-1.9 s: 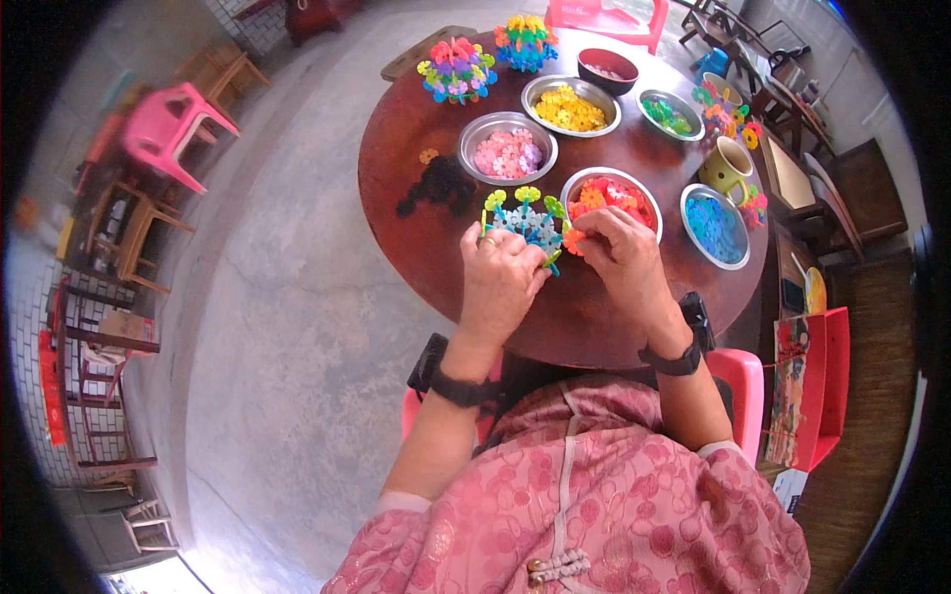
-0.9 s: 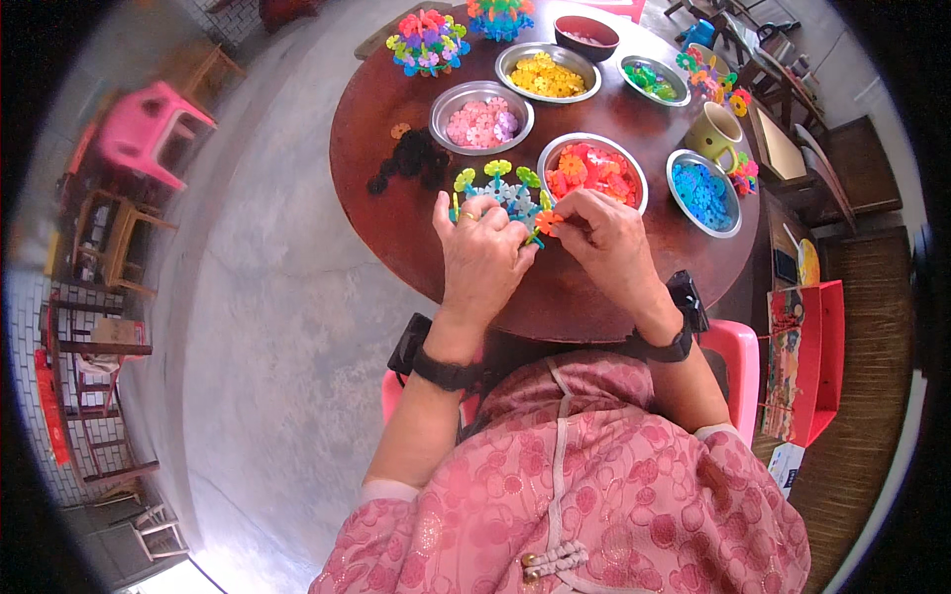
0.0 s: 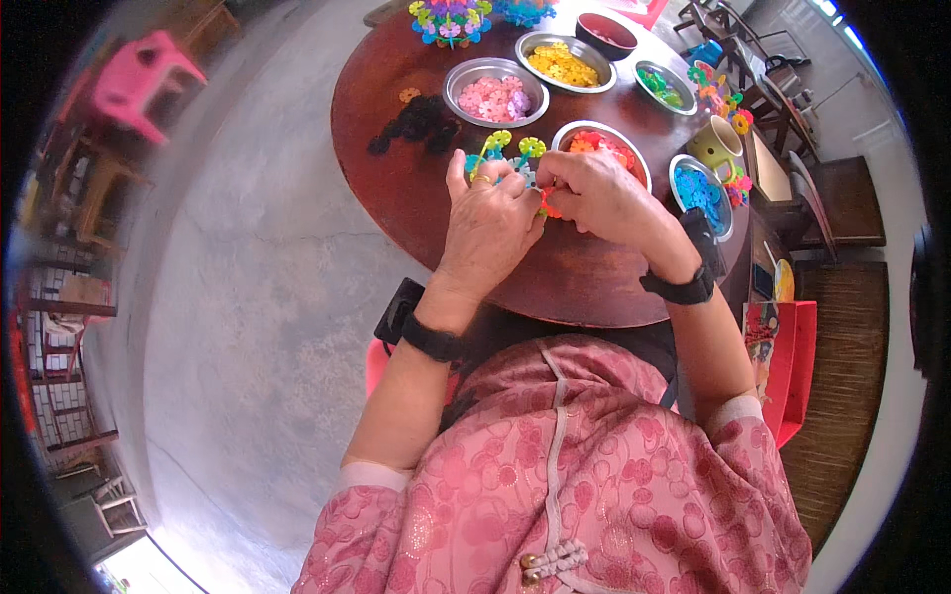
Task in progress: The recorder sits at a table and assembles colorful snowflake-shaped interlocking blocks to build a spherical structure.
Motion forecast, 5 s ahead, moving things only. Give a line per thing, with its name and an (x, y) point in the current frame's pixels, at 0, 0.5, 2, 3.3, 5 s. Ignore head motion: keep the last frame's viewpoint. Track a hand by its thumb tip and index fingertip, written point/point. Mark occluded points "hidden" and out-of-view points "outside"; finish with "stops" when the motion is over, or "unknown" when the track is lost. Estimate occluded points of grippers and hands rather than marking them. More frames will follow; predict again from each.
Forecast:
partly built blue, white and green snowflake-block sphere: (505, 169) (511, 173) (523, 196) (540, 249) (541, 253)
orange snowflake disc: (548, 205) hidden (598, 208) (563, 206) (555, 201)
left hand: (536, 210)/(534, 199) (537, 213)/(534, 206) (468, 174)/(534, 134) (513, 222)/(515, 199) (522, 207)/(521, 194)
right hand: (553, 197)/(551, 189) (543, 196)/(546, 177) (607, 212)/(618, 202) (608, 170)/(608, 161) (587, 153)/(585, 153)

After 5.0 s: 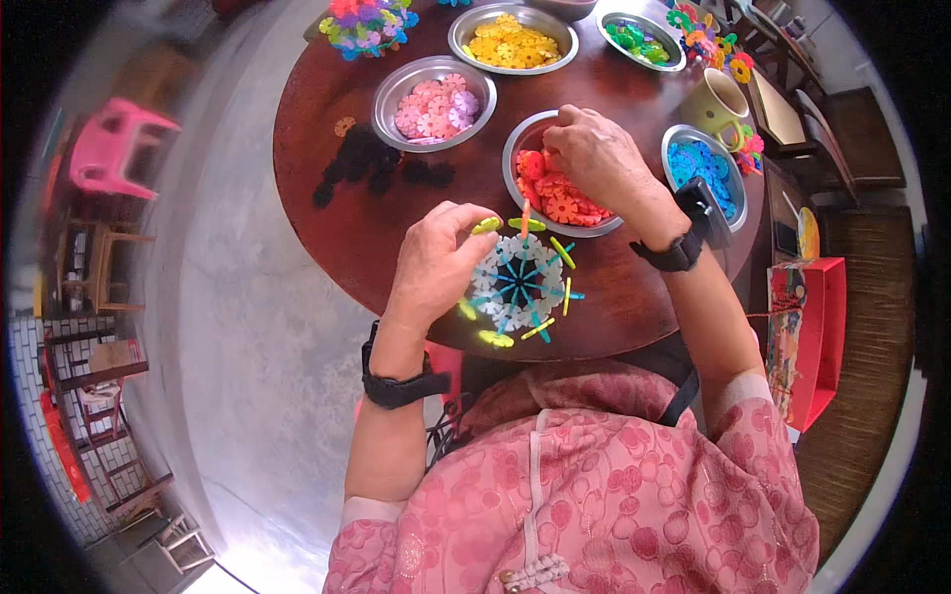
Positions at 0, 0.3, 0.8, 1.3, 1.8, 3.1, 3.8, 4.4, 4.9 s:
partly built blue, white and green snowflake-block sphere: (517, 282) (480, 278) (473, 285) (483, 295) (482, 309) (524, 287) (545, 286) (562, 283) (563, 303)
orange snowflake disc: (525, 218) (467, 213) (471, 217) (489, 226) (483, 240) (563, 213) (553, 214) (571, 212) (591, 235)
orange snowflake disc: hidden (548, 153) (537, 170) (524, 193) (507, 225) (500, 229) (538, 255) (564, 252) (602, 272)
left hand: (486, 234)/(484, 217) (466, 228)/(471, 218) (469, 233)/(475, 232) (483, 242)/(489, 240) (488, 248)/(497, 249) (507, 255)/(506, 225) (537, 275)/(505, 244) (519, 266)/(516, 253) (541, 280)/(531, 274)
right hand: (557, 147)/(555, 146) (556, 142)/(554, 141) (555, 130)/(553, 126) (536, 167)/(527, 162) (511, 198)/(506, 200) (518, 220)/(525, 213) (553, 253)/(561, 243) (575, 251)/(586, 237) (607, 277)/(615, 259)

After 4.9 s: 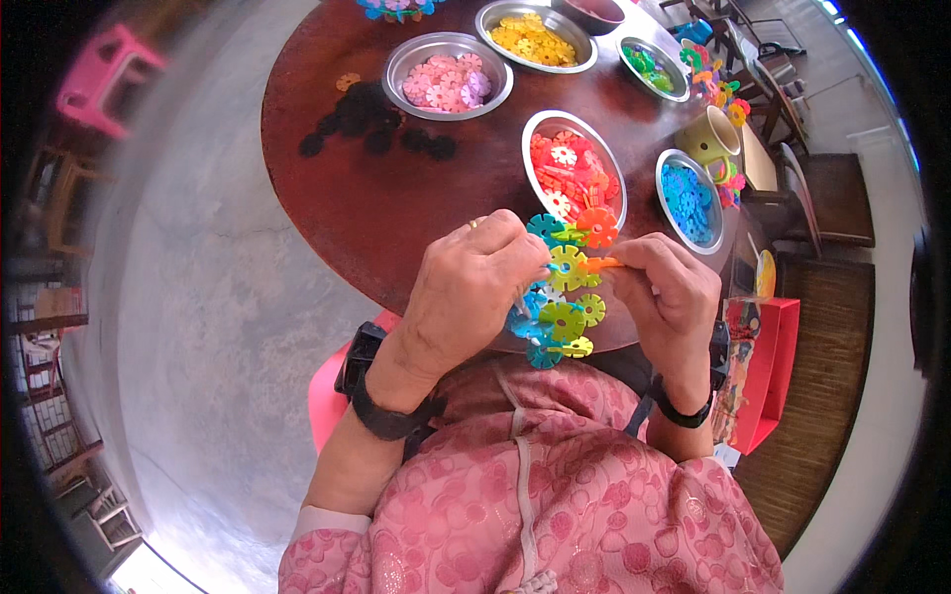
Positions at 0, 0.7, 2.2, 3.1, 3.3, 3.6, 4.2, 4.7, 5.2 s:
partly built blue, white and green snowflake-block sphere: (557, 290) (534, 293) (517, 271) (515, 259) (519, 245) (525, 254) (521, 271) (529, 261) (527, 276)
orange snowflake disc: (596, 227) (564, 229) (519, 201) (513, 185) (513, 169) (540, 182) (562, 195) hidden hidden
orange snowflake disc: (600, 264) (555, 255) (482, 223) (469, 203) (471, 185) (495, 186) (514, 201) (571, 202) (577, 217)
orange snowflake disc: hidden hidden hidden hidden (586, 157) (588, 178) (524, 230) (584, 239) (583, 262)
left hand: (537, 264)/(530, 256) (512, 254)/(505, 245) (483, 236)/(484, 216) (479, 268)/(449, 218) (490, 236)/(453, 212) (496, 233)/(469, 210) (475, 258)/(487, 231) (506, 237)/(497, 224) (515, 256)/(507, 239)
right hand: (604, 271)/(615, 254) (565, 258)/(575, 250) (589, 174)/(563, 160) (580, 168)/(581, 156) (595, 157)/(599, 147) (598, 172)/(601, 167) (544, 232)/(550, 225) (590, 245)/(597, 234) (580, 271)/(591, 251)

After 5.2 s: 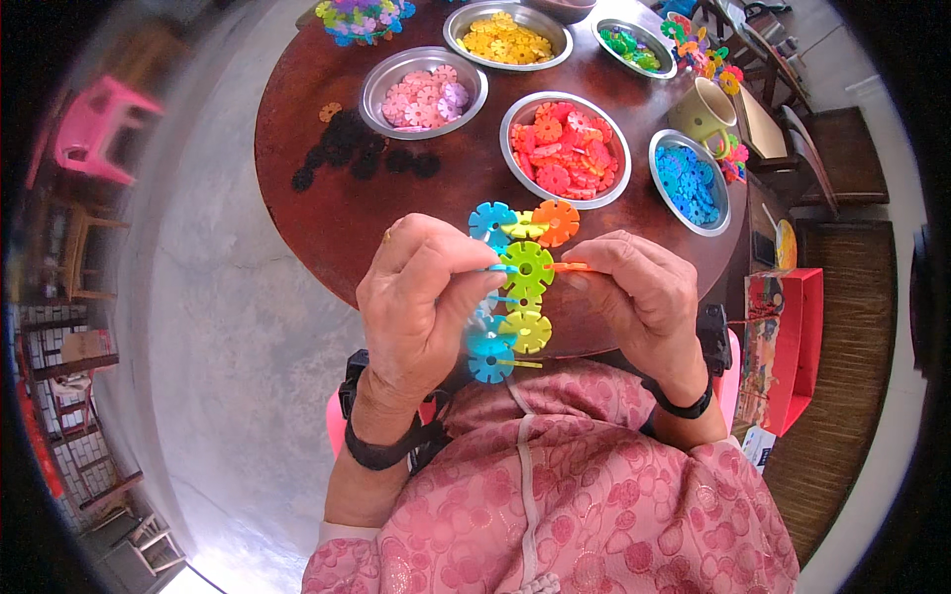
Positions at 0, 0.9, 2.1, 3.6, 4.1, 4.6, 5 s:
partly built blue, white and green snowflake-block sphere: (511, 290) (506, 300) (513, 248) (513, 249) (518, 249) (513, 248) (512, 253)
orange snowflake disc: (556, 223) (545, 231) (500, 180) (500, 180) (502, 179) (501, 174) (530, 177)
orange snowflake disc: (571, 267) (551, 284) (486, 210) (487, 211) (490, 212) (505, 195) (520, 198)
orange snowflake disc: hidden hidden hidden (589, 134) (609, 138) (561, 239) (529, 231)
left hand: (498, 270)/(485, 256) (502, 284)/(491, 274) (447, 230)/(444, 229) (453, 233)/(449, 225) (455, 238)/(455, 224) (459, 222)/(457, 216) (505, 258)/(473, 227)
right hand: (569, 276)/(577, 254) (562, 296)/(575, 276) (605, 126)/(601, 116) (599, 124)/(598, 114) (611, 132)/(606, 126) (565, 240)/(570, 231) (539, 234)/(549, 224)

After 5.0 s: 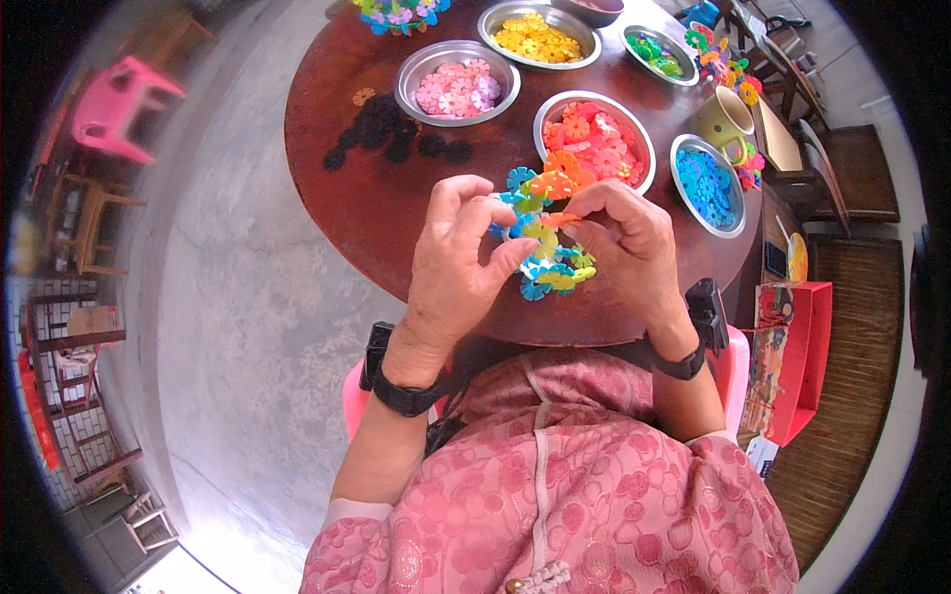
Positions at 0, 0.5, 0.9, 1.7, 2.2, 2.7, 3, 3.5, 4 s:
partly built blue, white and green snowflake-block sphere: (541, 238) (546, 236) (543, 261) (553, 290) (547, 287) (544, 294) (553, 302) (538, 282) (538, 289)
orange snowflake disc: hidden hidden hidden hidden (588, 277) (579, 292) (603, 303) (583, 270) (581, 279)
orange snowflake disc: (551, 186) (563, 186) (569, 198) (593, 218) (585, 227) (579, 237) (588, 241) (576, 225) (578, 229)
orange snowflake disc: (559, 218) (570, 218) (573, 227) (585, 248) (586, 252) (580, 260) (585, 259) (614, 248) (581, 251)
left hand: (534, 242)/(505, 210) (519, 247)/(506, 216) (516, 228)/(506, 221) (536, 248)/(522, 242) (532, 253)/(521, 247) (534, 258)/(522, 252) (542, 256)/(525, 250) (521, 244)/(503, 240) (525, 251)/(509, 243)
right hand: (568, 222)/(578, 213) (578, 219)/(586, 212) (579, 228)/(587, 220) (590, 251)/(597, 240) (595, 254)/(603, 244) (592, 257)/(599, 246) (596, 255)/(602, 248) (627, 248)/(635, 239) (589, 254)/(603, 244)

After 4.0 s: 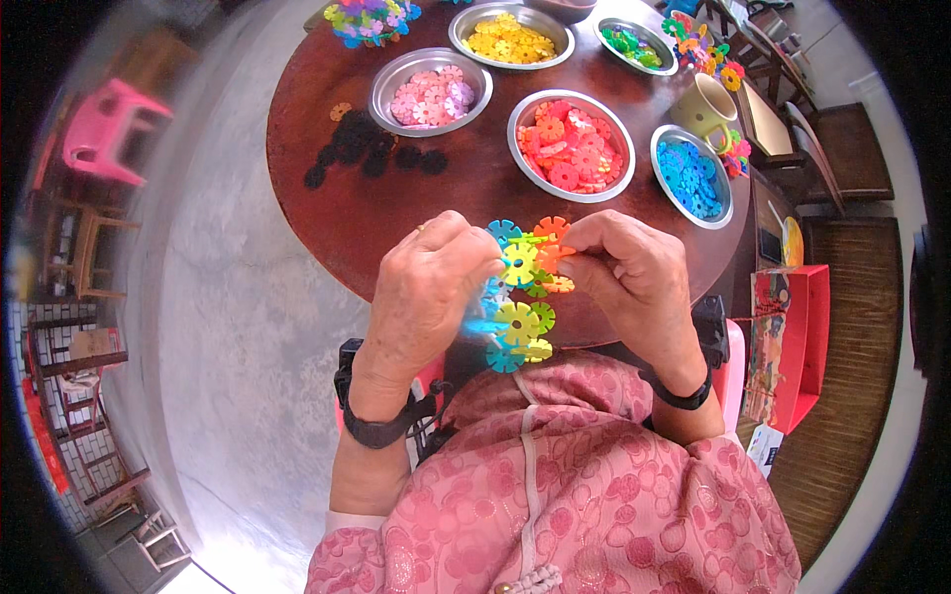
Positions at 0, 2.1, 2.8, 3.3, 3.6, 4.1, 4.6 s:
partly built blue, white and green snowflake-block sphere: (514, 296) (482, 238) (479, 229) (468, 191) (467, 191) (476, 247) (479, 253)
orange snowflake disc: (557, 284) (520, 195) (512, 180) (502, 150) (504, 152) (515, 203) (527, 268)
orange snowflake disc: hidden (488, 171) (475, 165) (476, 134) (475, 133) hidden hidden
orange snowflake disc: (551, 233) (464, 171) (451, 164) (456, 134) (453, 131) hidden hidden
orange snowflake disc: (554, 255) (457, 197) (449, 185) (462, 151) (455, 146) (486, 179) (497, 181)
orange snowflake disc: hidden hidden (512, 208) (500, 201) (494, 194) (519, 195) (524, 205)
left hand: (499, 258)/(483, 252) (464, 229)/(443, 181) (457, 216)/(424, 204) (442, 222)/(433, 210) (465, 222)/(442, 201) (449, 208)/(442, 208) (451, 208)/(443, 207)
right hand: (563, 258)/(576, 247) (570, 122)/(571, 107) (529, 203)/(528, 191) (510, 200)/(516, 191) (504, 196)/(510, 185) (530, 199)/(534, 185) (532, 208)/(539, 192)

